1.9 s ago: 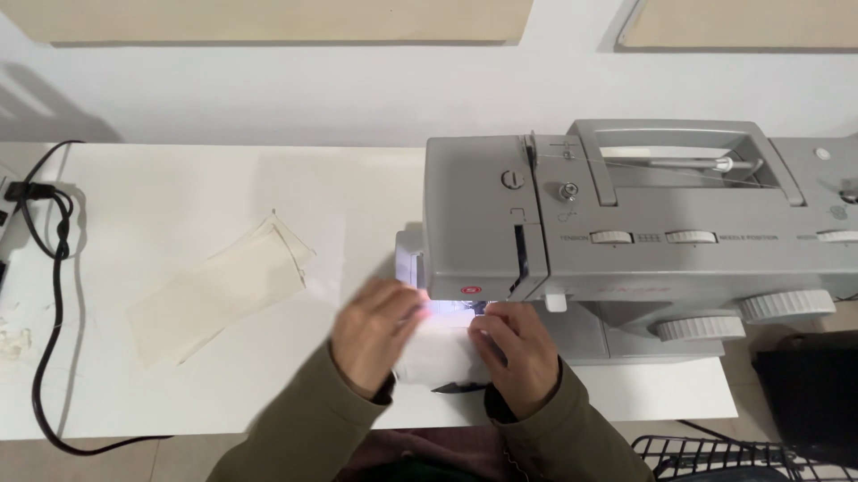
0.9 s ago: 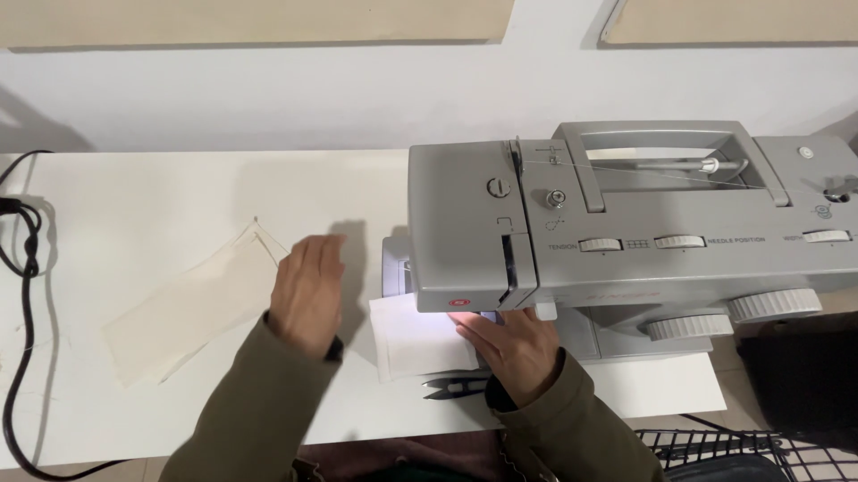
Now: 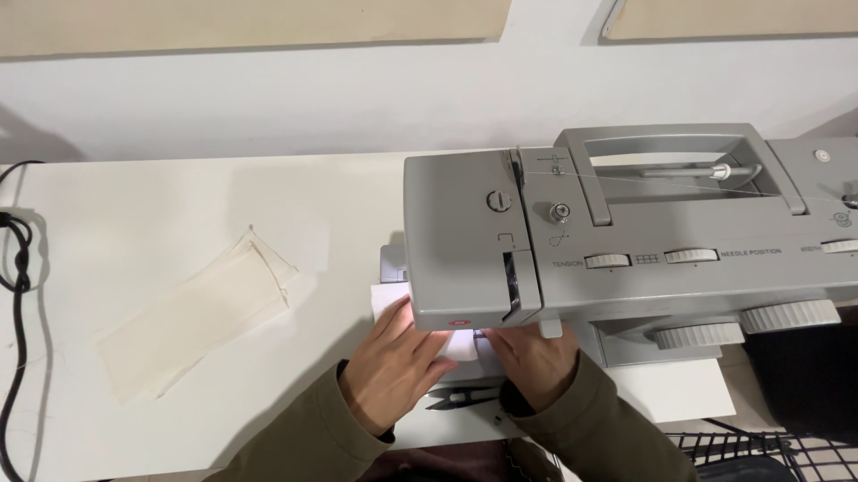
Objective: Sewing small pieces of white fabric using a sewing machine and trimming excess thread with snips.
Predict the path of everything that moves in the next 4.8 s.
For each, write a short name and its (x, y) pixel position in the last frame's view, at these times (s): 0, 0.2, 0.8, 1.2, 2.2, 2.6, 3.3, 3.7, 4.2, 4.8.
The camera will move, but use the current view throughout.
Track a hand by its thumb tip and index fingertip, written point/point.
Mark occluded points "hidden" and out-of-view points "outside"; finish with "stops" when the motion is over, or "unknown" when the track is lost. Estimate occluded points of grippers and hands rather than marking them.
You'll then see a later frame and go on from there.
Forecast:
small folded white fabric piece: (418, 325) (419, 324) (414, 317) (413, 321) (409, 319) (404, 316) (408, 316) (409, 313) (397, 293) (392, 280)
left hand: (453, 369)/(446, 330) (452, 365)/(447, 329) (455, 361)/(444, 329) (455, 367)/(457, 328) (453, 381)/(461, 331) (450, 381)/(462, 325) (451, 378)/(463, 328) (453, 374)/(463, 326) (452, 389)/(454, 329) (450, 392)/(440, 335)
right hand: (490, 335)/(490, 322) (520, 289)/(513, 279) (527, 295)/(524, 275) (520, 336)/(512, 316) (582, 359)/(548, 334) (564, 338)/(542, 336) (566, 337)/(549, 336) (502, 358)/(476, 339) (500, 353)/(474, 333) (504, 350)/(482, 329)

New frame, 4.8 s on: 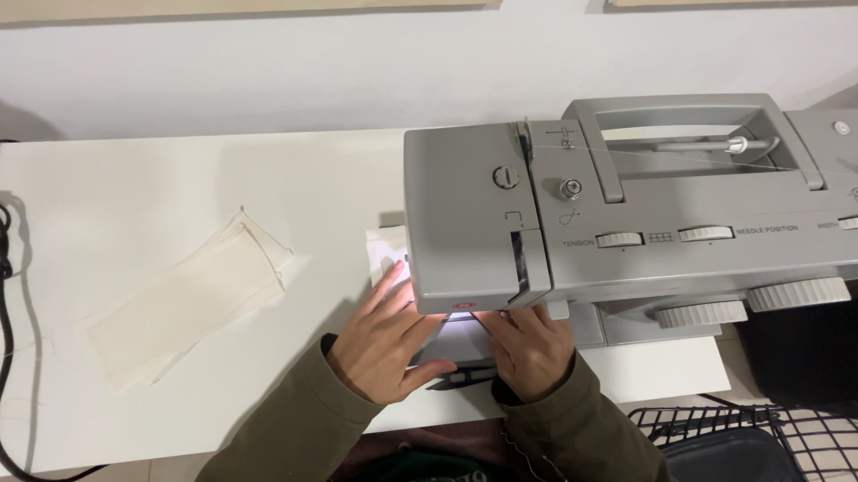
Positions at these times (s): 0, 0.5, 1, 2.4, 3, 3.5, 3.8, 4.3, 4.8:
small folded white fabric piece: (390, 261) (388, 255) (386, 251) (398, 243) (400, 262) (415, 314) (405, 315) (296, 364) (281, 381)
dark thread snips with striped loop: (464, 378) (464, 378) (464, 378) (464, 378) (464, 378) (462, 392) (464, 387) (394, 376) (363, 362)
left hand: (451, 373)/(440, 317) (454, 367)/(453, 293) (454, 361)/(439, 287) (451, 333)/(430, 262) (447, 358)/(421, 298) (404, 260)/(367, 266) (381, 260)/(365, 274) (265, 340)/(253, 372) (262, 361)/(245, 390)
right hand: (505, 330)/(483, 310) (573, 333)/(572, 321) (565, 328)/(543, 317) (544, 267)/(539, 250) (533, 273)/(532, 266) (470, 405)/(465, 396) (481, 396)/(469, 378) (405, 344)/(372, 371) (369, 320)/(357, 357)

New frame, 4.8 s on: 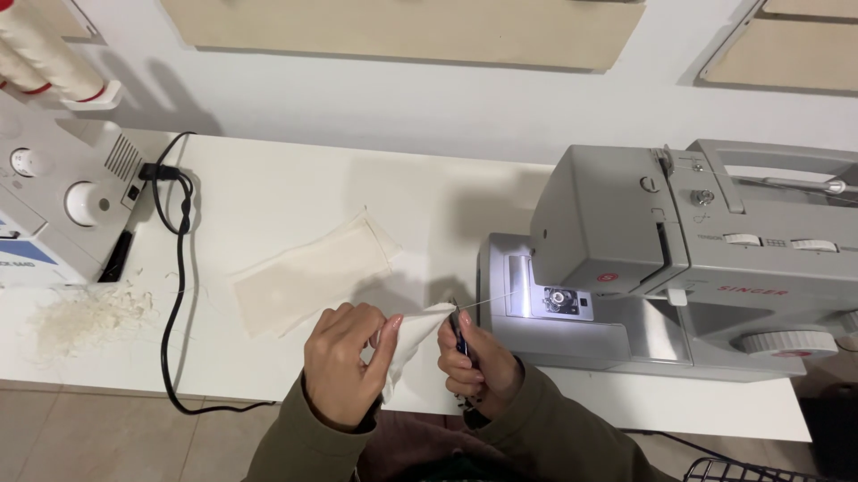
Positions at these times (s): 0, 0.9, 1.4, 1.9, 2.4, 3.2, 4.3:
small folded white fabric piece: (409, 340) (425, 373) (426, 353) (426, 356) (430, 358) (421, 355) (413, 368)
dark thread snips with striped loop: (463, 345) (488, 349) (458, 397) (454, 390) (447, 401) (403, 398) (520, 398)
left hand: (396, 320)/(378, 342) (420, 373)/(401, 367) (376, 375)/(377, 367) (412, 411)/(420, 388) (378, 429)/(390, 409) (381, 414)/(378, 404) (67, 303)/(59, 296)
right hand: (467, 312)/(452, 343) (449, 351)/(446, 341) (466, 407)/(437, 365) (455, 393)/(430, 352) (456, 396)/(435, 349) (407, 408)/(414, 393) (520, 406)/(518, 377)

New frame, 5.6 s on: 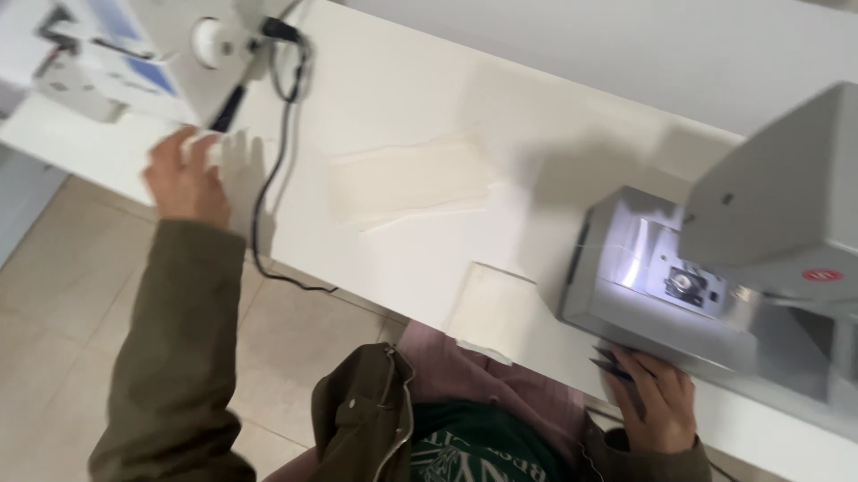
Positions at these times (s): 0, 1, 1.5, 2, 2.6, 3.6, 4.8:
small folded white fabric piece: (493, 312) (494, 343) (523, 361) (526, 363) (519, 370) (530, 382) (509, 399)
dark thread snips with striped loop: (619, 367) (643, 379) stops
left hand: (211, 176)/(215, 143) (496, 316)/(489, 304) (513, 361)/(520, 336) (521, 368)/(528, 350) (522, 363)/(528, 358) (526, 389)/(546, 345) (527, 363)/(530, 358)
right hand: (614, 378)/(622, 351) (502, 383)/(502, 349) (520, 376)/(535, 343) (536, 376)/(550, 365) (535, 376)/(545, 364) (544, 389)/(561, 346) (530, 389)/(560, 371)

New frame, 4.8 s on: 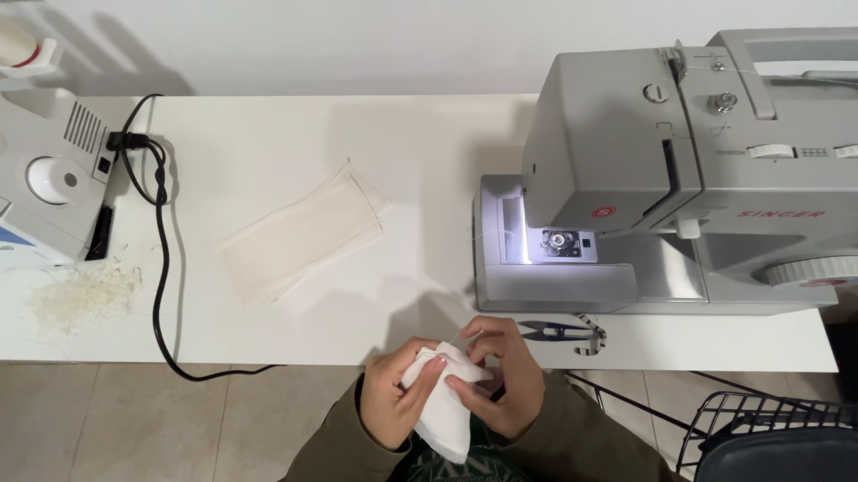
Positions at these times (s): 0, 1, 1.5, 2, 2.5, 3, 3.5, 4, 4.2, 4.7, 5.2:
small folded white fabric piece: (445, 399) (465, 380) (519, 353) (536, 305) (538, 269) (529, 275) (529, 253) (519, 243) (518, 236) (511, 229) (509, 227)
left hand: (443, 361)/(445, 355) (466, 336)/(465, 327) (547, 318)/(539, 303) (552, 283)/(540, 274) (538, 248)/(516, 243) (494, 225)/(491, 215) (484, 231)/(490, 199) (560, 300)/(553, 245) (566, 297)/(553, 241) (569, 277)/(556, 231) (566, 276)/(551, 235)
right hand: (457, 382)/(473, 357) (535, 372)/(544, 333) (556, 335)/(575, 263) (577, 285)/(595, 237) (611, 287)/(581, 253) (603, 290)/(574, 246) (569, 270)/(571, 239) (586, 256)/(596, 227) (617, 221)/(620, 196) (606, 216)/(608, 192) (605, 265)/(606, 247)

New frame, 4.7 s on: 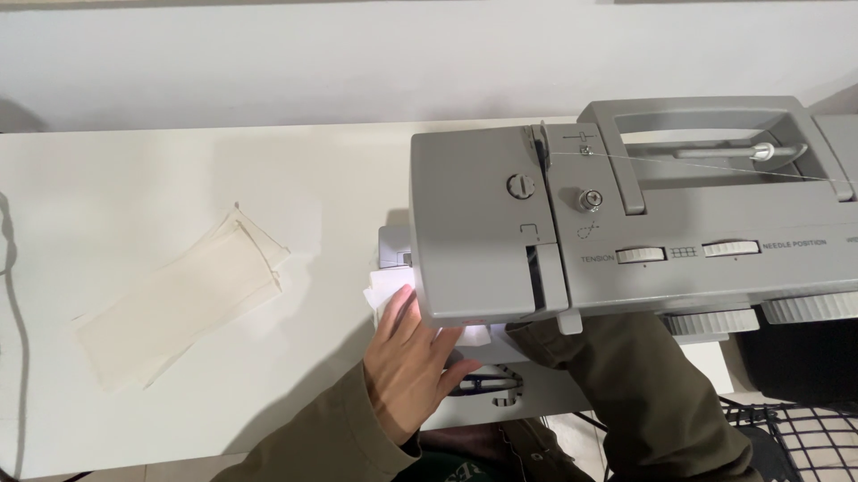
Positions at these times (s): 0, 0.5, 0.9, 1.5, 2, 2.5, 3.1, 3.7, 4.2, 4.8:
small folded white fabric piece: (416, 311) (415, 307) (415, 309) (416, 311) (413, 313) (414, 313) (417, 316) (418, 314) (410, 298) (404, 282)
left hand: (477, 364)/(463, 314) (475, 361)/(458, 316) (475, 363)/(460, 312) (478, 366)/(461, 321) (476, 372)/(461, 326) (474, 377)/(459, 329) (471, 378)/(461, 328) (472, 375)/(460, 325) (471, 386)/(459, 328) (469, 383)/(452, 326)
right hand: (521, 281)/(521, 257) (529, 313)/(529, 295) (525, 287)/(527, 262) (528, 311)/(530, 283) (606, 346)/(577, 335) (573, 339)/(565, 336) (584, 336)/(567, 333) (518, 352)/(479, 336) (515, 344)/(485, 323) (511, 338)/(493, 321)

